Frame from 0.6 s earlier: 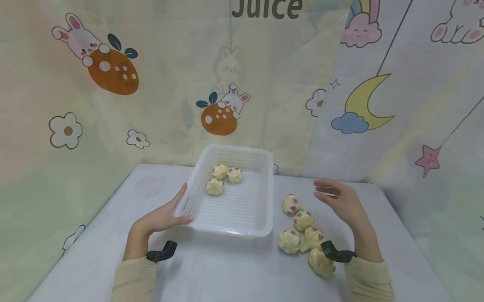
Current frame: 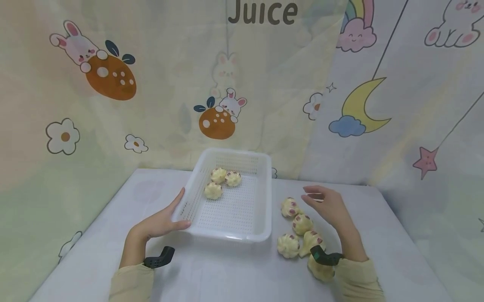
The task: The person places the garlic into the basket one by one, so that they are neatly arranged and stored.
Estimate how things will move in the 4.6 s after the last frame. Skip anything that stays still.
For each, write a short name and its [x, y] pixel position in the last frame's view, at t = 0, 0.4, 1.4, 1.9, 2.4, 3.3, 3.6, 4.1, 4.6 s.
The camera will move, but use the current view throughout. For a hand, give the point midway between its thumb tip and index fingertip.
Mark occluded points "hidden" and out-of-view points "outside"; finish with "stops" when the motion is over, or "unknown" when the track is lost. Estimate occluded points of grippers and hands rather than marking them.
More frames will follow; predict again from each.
right hand: [305, 194] [299, 198] [293, 204] stops

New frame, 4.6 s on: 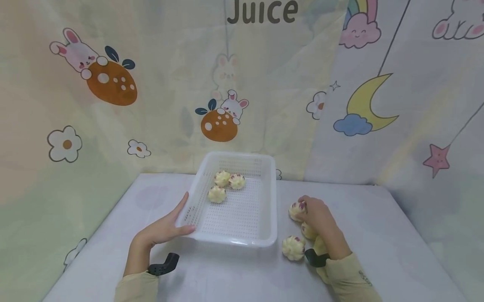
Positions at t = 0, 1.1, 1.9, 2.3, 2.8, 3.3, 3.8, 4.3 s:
cream garlic bulb with purple spots: [297, 211] [298, 207] [298, 202] [296, 201] [293, 199] [291, 196] [279, 181] [257, 168]
right hand: [300, 210] [301, 206] [300, 202] [298, 203] [297, 201] [295, 199] [285, 185] [262, 171]

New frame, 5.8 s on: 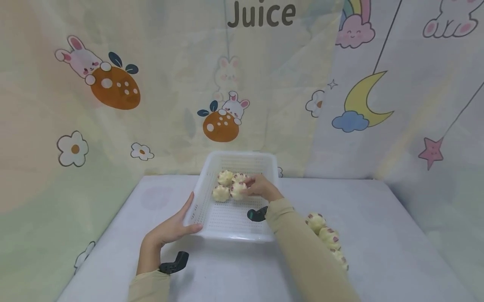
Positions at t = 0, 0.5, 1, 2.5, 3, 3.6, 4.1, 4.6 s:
right hand: [244, 189] [243, 190] [243, 192] [245, 189] [256, 179] [289, 197] [305, 208] [300, 219]

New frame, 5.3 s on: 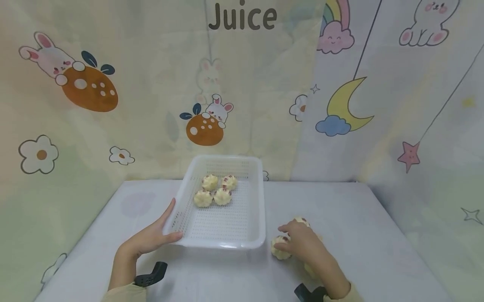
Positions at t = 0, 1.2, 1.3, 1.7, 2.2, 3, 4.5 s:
right hand: [280, 240] [280, 245] [280, 245] [277, 247] [275, 245] [277, 243] [274, 247]

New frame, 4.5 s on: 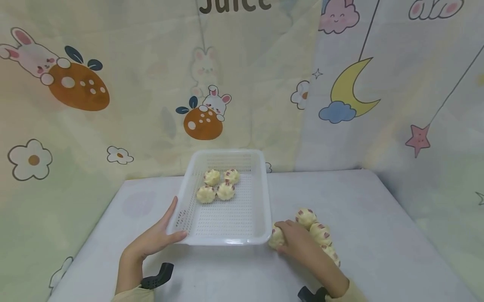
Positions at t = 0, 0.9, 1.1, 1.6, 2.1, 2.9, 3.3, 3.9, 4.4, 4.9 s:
cream garlic bulb with purple spots: [278, 237] [282, 225] [282, 221] [287, 214] [275, 198] [229, 184] [216, 193] [207, 209] [213, 222] [214, 223]
right hand: [279, 241] [285, 228] [285, 224] [290, 215] [277, 202] [230, 190] [221, 195] [223, 202] [215, 211] [212, 220]

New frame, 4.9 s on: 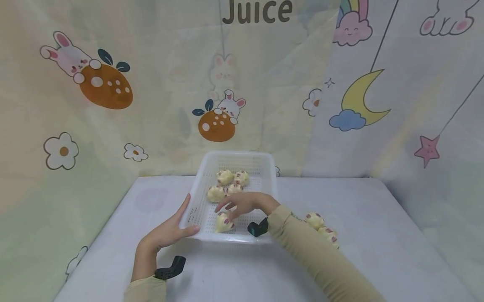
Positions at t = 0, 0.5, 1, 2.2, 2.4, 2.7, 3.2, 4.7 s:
cream garlic bulb with purple spots: [225, 221] [225, 223] [226, 227] [223, 215] [223, 213] [220, 213] [217, 212] [217, 208]
right hand: [223, 218] [226, 222] [227, 229] [226, 215] [227, 214] [225, 214] [222, 212] [224, 210]

